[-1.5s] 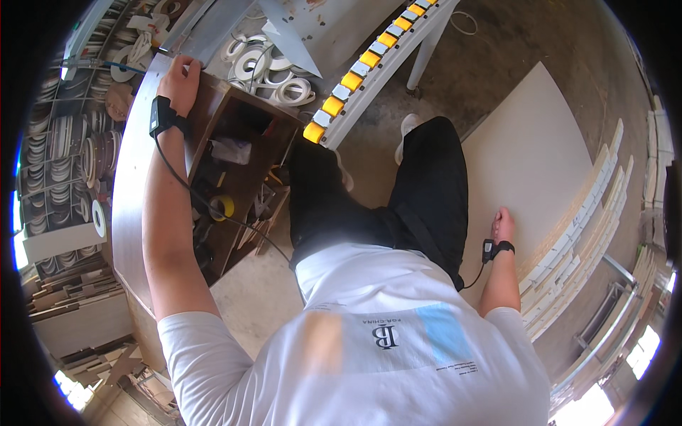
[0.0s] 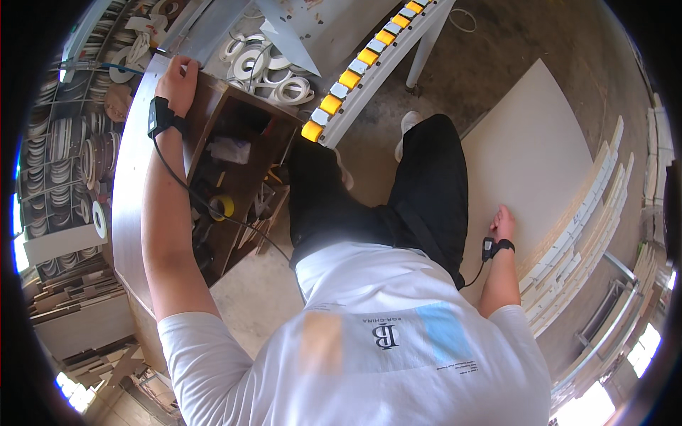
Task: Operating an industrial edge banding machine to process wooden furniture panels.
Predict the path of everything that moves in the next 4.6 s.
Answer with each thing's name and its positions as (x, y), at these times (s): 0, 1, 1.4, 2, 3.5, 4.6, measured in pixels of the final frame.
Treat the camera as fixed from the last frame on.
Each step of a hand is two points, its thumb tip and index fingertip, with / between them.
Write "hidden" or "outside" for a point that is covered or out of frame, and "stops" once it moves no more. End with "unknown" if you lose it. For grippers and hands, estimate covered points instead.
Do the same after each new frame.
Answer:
long narrow white wooden strip: (570, 234) (570, 234) (570, 234) (570, 234) (536, 257) (632, 241)
right hand: (501, 201)/(499, 213) (499, 202)/(495, 211) (501, 203)/(497, 213) (496, 200)/(490, 211) (506, 279)/(522, 283) (591, 344)/(601, 344)

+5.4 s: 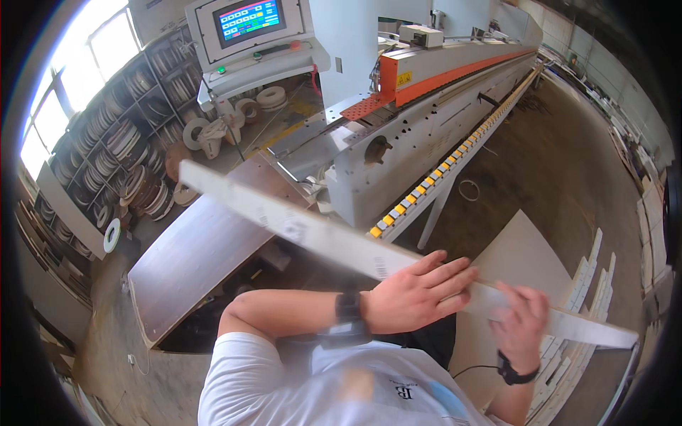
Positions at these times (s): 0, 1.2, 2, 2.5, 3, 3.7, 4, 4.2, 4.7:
long narrow white wooden strip: (384, 261) (338, 206) (261, 190) (248, 183) (281, 168) (285, 167) (278, 166) (284, 164) (303, 150)
left hand: (444, 302)/(459, 288) (325, 221)/(325, 198) (246, 210)/(245, 195) (298, 160)/(298, 156) (325, 145)/(322, 141) (308, 163)/(302, 154) (232, 212)/(227, 206) (216, 221)/(214, 218) (249, 191)/(248, 191)
right hand: (500, 311)/(503, 308) (417, 295)/(421, 283) (419, 298)/(421, 292) (433, 289)/(432, 291) (432, 288)/(431, 290) (442, 283)/(440, 285) (437, 281)/(436, 285) stops

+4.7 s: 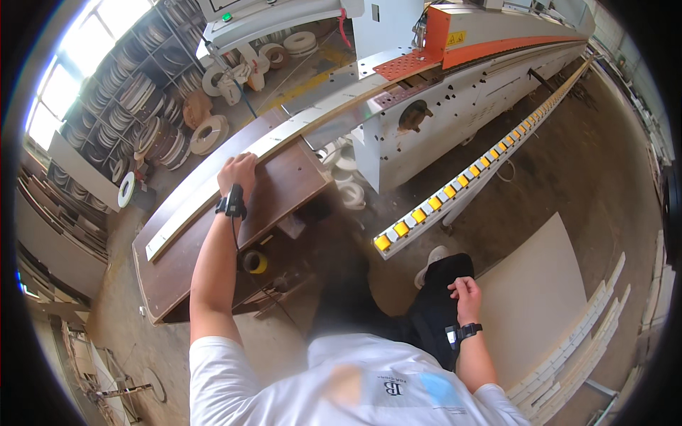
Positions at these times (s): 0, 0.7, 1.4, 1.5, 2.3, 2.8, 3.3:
long narrow white wooden strip: (320, 112) (339, 101) (356, 94) (363, 91) (394, 81) (389, 81) hidden
left hand: (254, 157)/(253, 157) (258, 160)/(257, 147) (236, 171)/(235, 168) (246, 164)/(245, 161) (317, 116)/(317, 116) (338, 121)/(334, 113) (339, 119)/(326, 125)

